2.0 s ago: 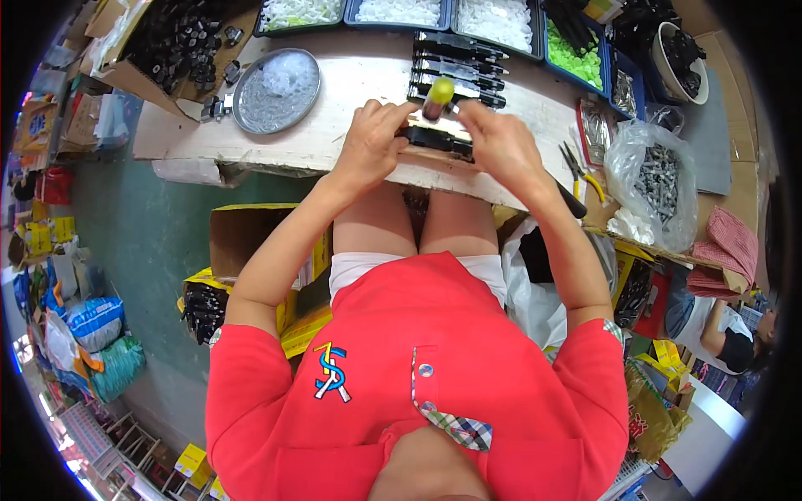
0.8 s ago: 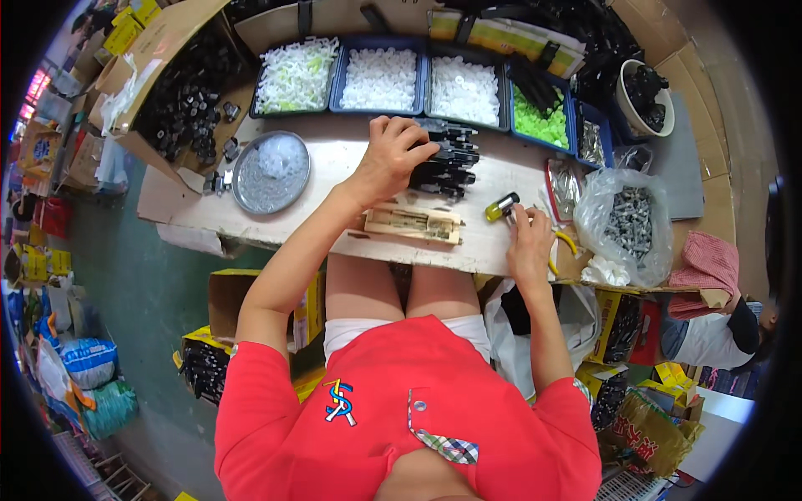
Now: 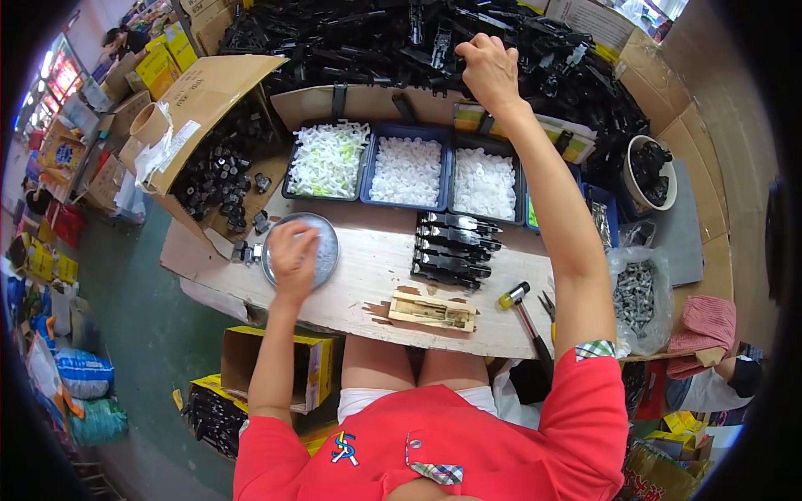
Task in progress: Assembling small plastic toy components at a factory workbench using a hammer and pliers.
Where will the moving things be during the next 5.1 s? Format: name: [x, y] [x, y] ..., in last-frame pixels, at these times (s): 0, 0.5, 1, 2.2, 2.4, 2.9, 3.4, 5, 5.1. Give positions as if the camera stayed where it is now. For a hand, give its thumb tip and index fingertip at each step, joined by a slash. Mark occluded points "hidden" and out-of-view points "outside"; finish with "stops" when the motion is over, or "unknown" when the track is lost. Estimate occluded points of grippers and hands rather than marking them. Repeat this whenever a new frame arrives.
black plastic toy body shell: hidden hidden [439, 4] [435, 317] [443, 322] [443, 315] [437, 316] stops
small black and silver end cap: [241, 252] hidden hidden [279, 277] [363, 288] [406, 302] stops
left hand: [317, 241]/[318, 233] [248, 249]/[246, 239] [237, 246]/[238, 234] [269, 264]/[266, 255] [354, 281]/[351, 276] [398, 295]/[393, 292] [399, 296]/[395, 293] [411, 281]/[406, 275] [415, 264]/[409, 257]
right hand: [472, 60]/[459, 53] [410, 25]/[418, 18] [441, 20]/[446, 14] [419, 314]/[417, 300] [422, 312]/[421, 302] [439, 302]/[429, 300] [444, 301]/[437, 301] [502, 278]/[499, 273] [528, 272]/[525, 266]

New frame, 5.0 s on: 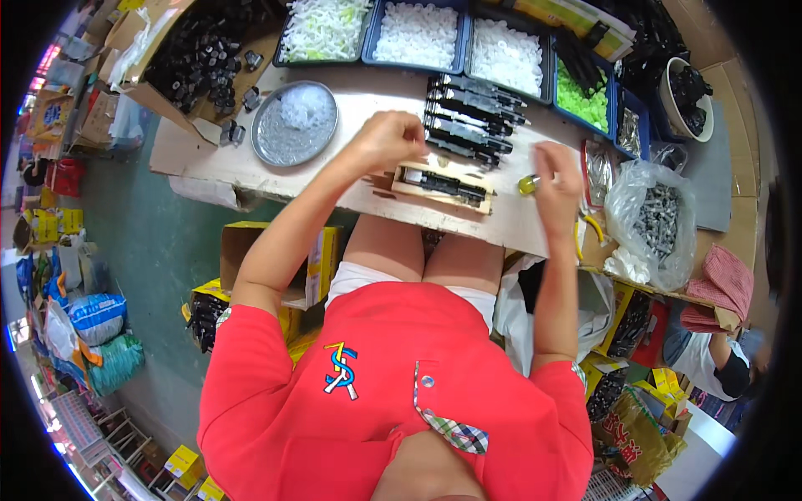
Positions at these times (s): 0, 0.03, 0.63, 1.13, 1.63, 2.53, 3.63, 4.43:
small white plastic wheel: hidden hidden hidden [408, 57] [442, 165] [433, 179] [428, 174] hidden
left hand: [421, 152]/[415, 145] [426, 132]/[419, 125] [408, 36]/[409, 30] [400, 57]/[402, 50] [427, 161]/[432, 151] [432, 187]/[438, 168] [424, 168]/[426, 154] [490, 46]/[493, 46]
right hand: [527, 159]/[524, 152] [555, 158]/[553, 151] [600, 174]/[597, 169] [605, 167]/[604, 164] [463, 171]/[467, 167] [453, 178]/[455, 168] [454, 172]/[454, 168] [522, 183]/[524, 181]

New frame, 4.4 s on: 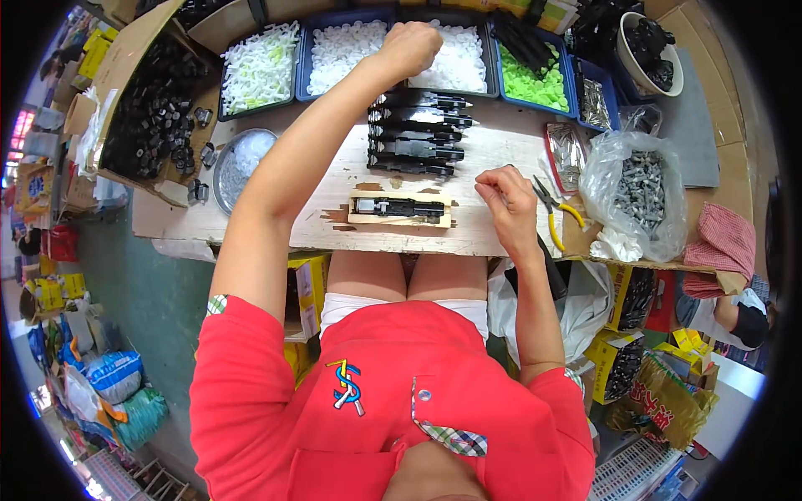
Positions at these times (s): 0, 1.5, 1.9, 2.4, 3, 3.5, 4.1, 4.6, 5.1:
black plastic toy body shell: [401, 208] [401, 208] [385, 207] [411, 207] [424, 214] [424, 214] [424, 214] [424, 214] hidden
small green plastic piece: hidden hidden hidden hidden hidden hidden [454, 176] [411, 228] [399, 228]
left hand: [426, 51]/[429, 50] [386, 193]/[390, 184] [384, 217]/[389, 194] [381, 210]/[387, 190] [512, 87]/[514, 85] [522, 76]/[525, 75] [445, 170]/[451, 162] [405, 231]/[401, 220] [393, 235]/[389, 225]
right hand: [480, 188]/[482, 185] [408, 201]/[409, 196] [405, 211]/[403, 207] [511, 185]/[510, 180] [564, 154]/[561, 153] [567, 160]/[563, 155] [568, 149]/[565, 145] [441, 201]/[439, 188] [408, 213]/[407, 207]

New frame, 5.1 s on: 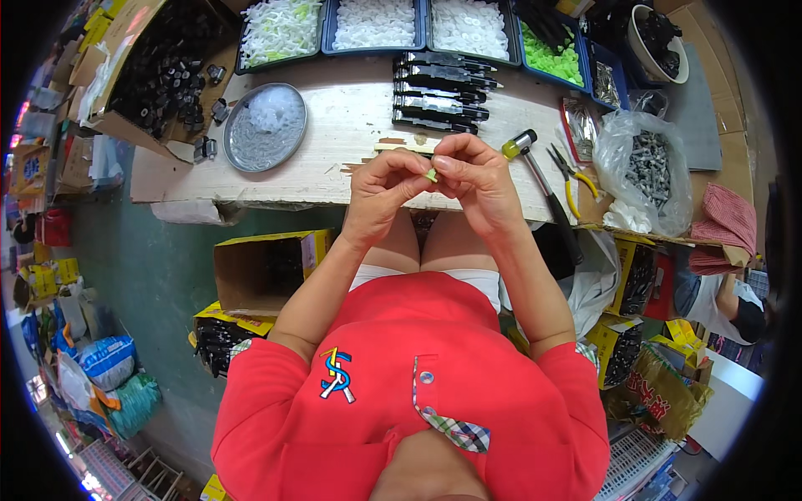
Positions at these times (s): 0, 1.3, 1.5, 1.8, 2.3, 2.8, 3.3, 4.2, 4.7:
black plastic toy body shell: hidden [421, 162] [422, 162] [418, 160] [432, 161] [437, 165] [421, 162] stops
small green plastic piece: [431, 175] [423, 162] [423, 161] hidden hidden hidden hidden hidden hidden
left hand: [424, 183]/[421, 171] [413, 170]/[412, 161] [418, 171]/[417, 166] [414, 169]/[416, 165] [422, 168]/[422, 152] [427, 169]/[427, 159] [305, 2]/[294, 1] [333, 46]/[336, 49] [284, 156]/[282, 146]
right hand: [442, 160]/[440, 155] [437, 165]/[437, 161] [434, 168]/[435, 163] [430, 167]/[430, 160] [516, 164]/[514, 160] [639, 182]/[646, 171] [630, 180]/[632, 173] [624, 189]/[631, 186] [621, 158]/[627, 162]

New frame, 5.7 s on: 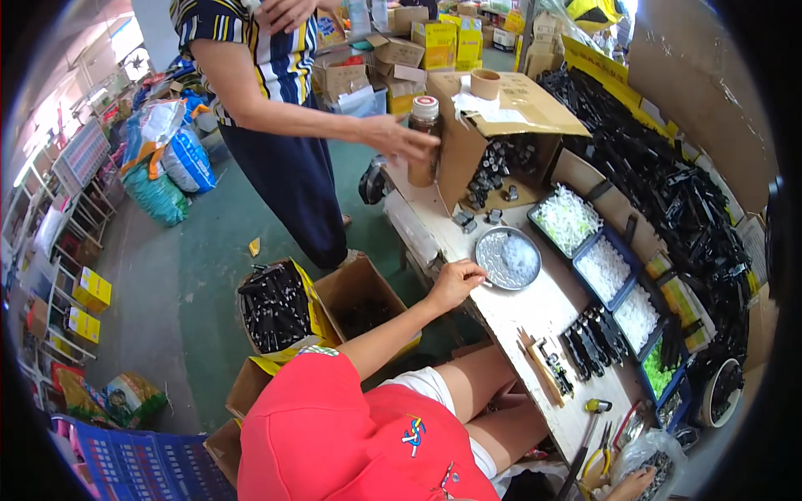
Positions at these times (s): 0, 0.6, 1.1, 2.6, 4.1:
thin white plastic rod: [486, 281] [485, 242] [509, 249] [547, 342] [568, 387]
small gray cylinder: hidden hidden [634, 466] [555, 353] [572, 399]
left hand: [482, 279]/[484, 275] [482, 244]/[483, 241] [506, 244]/[508, 241] [548, 333]/[550, 331] [479, 356]/[481, 355]
right hand: [649, 462]/[658, 457] [640, 474]/[649, 469] [637, 459]/[647, 453] [558, 373]/[561, 361] [568, 413]/[580, 405]

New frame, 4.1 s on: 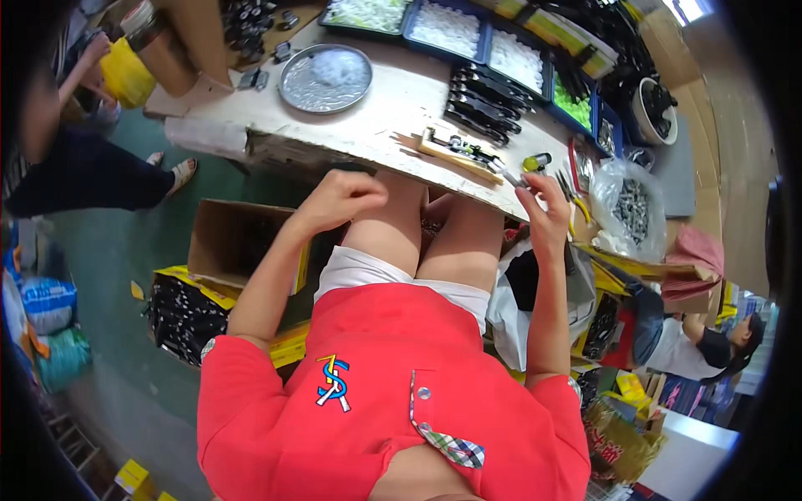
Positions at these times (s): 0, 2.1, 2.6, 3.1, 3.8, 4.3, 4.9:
thin white plastic rod: [497, 168] [463, 154] [464, 153] [466, 154] hidden hidden hidden
small gray cylinder: [511, 178] [491, 155] stops
right hand: [519, 194]/[525, 179] [496, 174]/[495, 162] [494, 172]/[495, 161] [495, 173]/[495, 163] [486, 181]/[479, 167] [598, 124]/[599, 122] [542, 135]/[542, 125]

